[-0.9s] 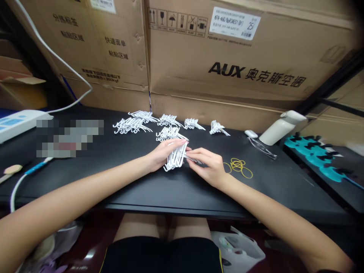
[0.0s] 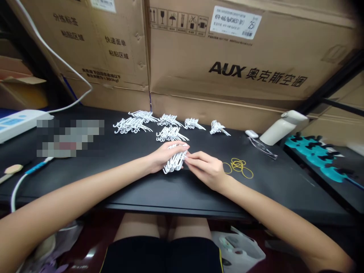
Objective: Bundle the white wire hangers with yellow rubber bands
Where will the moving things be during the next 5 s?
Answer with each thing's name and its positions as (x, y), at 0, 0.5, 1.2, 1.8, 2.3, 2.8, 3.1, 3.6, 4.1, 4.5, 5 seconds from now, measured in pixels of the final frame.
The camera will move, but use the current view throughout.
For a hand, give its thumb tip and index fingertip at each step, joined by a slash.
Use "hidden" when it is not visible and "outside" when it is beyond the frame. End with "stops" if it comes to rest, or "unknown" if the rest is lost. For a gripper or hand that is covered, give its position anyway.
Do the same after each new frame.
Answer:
bunch of white wire hangers: (176, 159) (179, 157) (186, 149) (184, 151) (184, 150) (184, 151) (184, 151) (180, 155) (179, 156) stops
left hand: (190, 147)/(190, 149) (189, 143)/(190, 148) (185, 138)/(194, 148) (189, 144)/(193, 152) (188, 150)/(194, 152) (188, 152)/(193, 149) (188, 151)/(193, 149) (191, 152)/(192, 154) (191, 155)/(192, 154) (190, 152)/(190, 148) (188, 146)/(189, 143)
right hand: (190, 165)/(182, 162) (192, 162)/(186, 159) (199, 152)/(194, 150) (196, 153)/(193, 152) (195, 154)/(192, 153) (196, 154)/(192, 154) (195, 155)/(191, 154) (193, 159)/(187, 157) (193, 161)/(186, 160) (192, 160)/(187, 159) (190, 162)/(186, 162)

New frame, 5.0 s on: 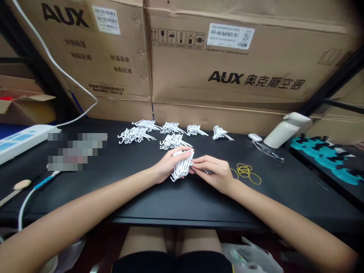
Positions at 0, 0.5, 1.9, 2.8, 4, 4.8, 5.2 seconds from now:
yellow rubber band: (234, 174) (234, 174) (234, 174) (232, 175) hidden (206, 160) hidden
right hand: (196, 170)/(192, 170) (195, 170)/(191, 168) (196, 172)/(193, 167) (229, 172)/(233, 172) (215, 151)/(209, 144) (205, 155)/(201, 149) (194, 171)/(193, 159)

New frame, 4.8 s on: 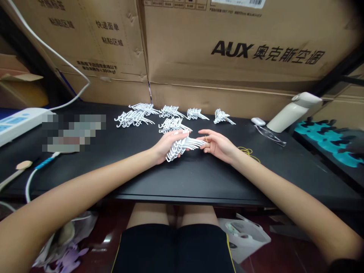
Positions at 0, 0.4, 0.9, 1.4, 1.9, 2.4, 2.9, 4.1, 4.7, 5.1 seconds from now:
bunch of white wire hangers: (180, 146) (181, 146) (183, 147) (182, 148) (182, 148) (180, 146) (179, 144) (176, 136) (176, 138) (176, 139)
yellow rubber band: (205, 142) hidden hidden hidden (190, 146) (201, 138) (206, 135) (190, 140) (186, 141) (187, 140)
left hand: (189, 135)/(192, 134) (192, 136)/(192, 132) (195, 141)/(195, 133) (196, 143)/(197, 135) (195, 140)/(196, 133) (189, 134)/(189, 128) (188, 132)/(187, 126) (182, 123)/(180, 118) unknown
right hand: (204, 137)/(200, 132) (192, 152)/(192, 141) (197, 152)/(191, 150) (196, 153)/(191, 152) (196, 152)/(191, 148) (206, 137)/(201, 132) (203, 144)/(207, 131) (195, 144)/(192, 142) (191, 154)/(182, 144) (193, 151)/(185, 146)

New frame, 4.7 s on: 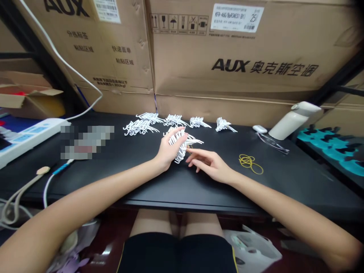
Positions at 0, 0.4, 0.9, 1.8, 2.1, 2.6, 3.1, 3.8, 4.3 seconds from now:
bunch of white wire hangers: (180, 146) (181, 147) (182, 147) (185, 150) (185, 152) (185, 153) (180, 147) stops
yellow rubber band: (190, 149) (190, 148) (190, 149) (200, 148) (195, 148) (194, 148) (190, 149) (190, 152) (190, 152)
right hand: (194, 161)/(186, 151) (197, 159)/(189, 154) (196, 159)/(188, 158) (204, 150)/(201, 149) (200, 154)/(193, 149) (198, 157)/(194, 148) (196, 159)/(193, 152) (190, 163)/(188, 162) (190, 163)/(192, 165)

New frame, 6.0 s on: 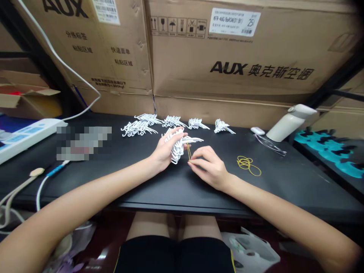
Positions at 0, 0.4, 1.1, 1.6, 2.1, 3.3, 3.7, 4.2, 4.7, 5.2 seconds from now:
bunch of white wire hangers: (178, 146) (180, 151) (180, 152) (178, 152) (181, 154) (192, 160) (196, 158) (198, 159) (199, 163) (200, 161)
yellow rubber band: (189, 152) (189, 157) (193, 146) (190, 156) (207, 150) (208, 144) (196, 147) hidden hidden hidden
left hand: (185, 134)/(183, 129) (189, 139)/(188, 133) (189, 141)/(189, 132) (189, 140)/(189, 131) (192, 147)/(196, 139) (204, 169)/(200, 152) (202, 171)/(196, 146) (203, 174)/(194, 152) (204, 181)/(196, 163) (205, 176)/(196, 158)
right hand: (193, 165)/(190, 167) (193, 169)/(188, 172) (196, 172)/(191, 142) (199, 181)/(188, 151) (219, 141)/(200, 142) (205, 150)/(203, 138) (190, 169)/(191, 143) (190, 165)/(189, 148) (189, 169)/(191, 160) (198, 175)/(193, 151)

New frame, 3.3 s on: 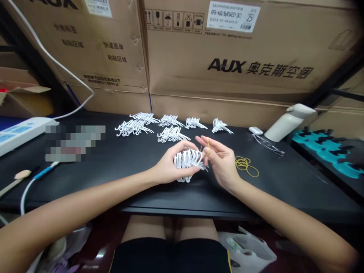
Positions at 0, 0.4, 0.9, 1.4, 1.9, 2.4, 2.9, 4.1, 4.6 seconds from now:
bunch of white wire hangers: (188, 162) (192, 160) (194, 161) (195, 165) (197, 163) (190, 152) (192, 153) stops
yellow rubber band: (205, 146) (192, 149) hidden hidden hidden hidden hidden hidden hidden
left hand: (200, 171)/(196, 153) (199, 173)/(193, 147) (199, 176)/(191, 153) (200, 184)/(192, 165) (202, 178)/(193, 159) (199, 164)/(194, 152) (197, 162)/(195, 148) (196, 160)/(197, 149) (197, 169)/(195, 150)
right hand: (201, 151)/(200, 139) (185, 172)/(187, 144) (186, 167)/(185, 149) (185, 171)/(187, 162) (195, 177)/(190, 152) (203, 156)/(201, 154) (203, 154)/(200, 156) (201, 152)/(198, 146) (199, 152)/(199, 146)

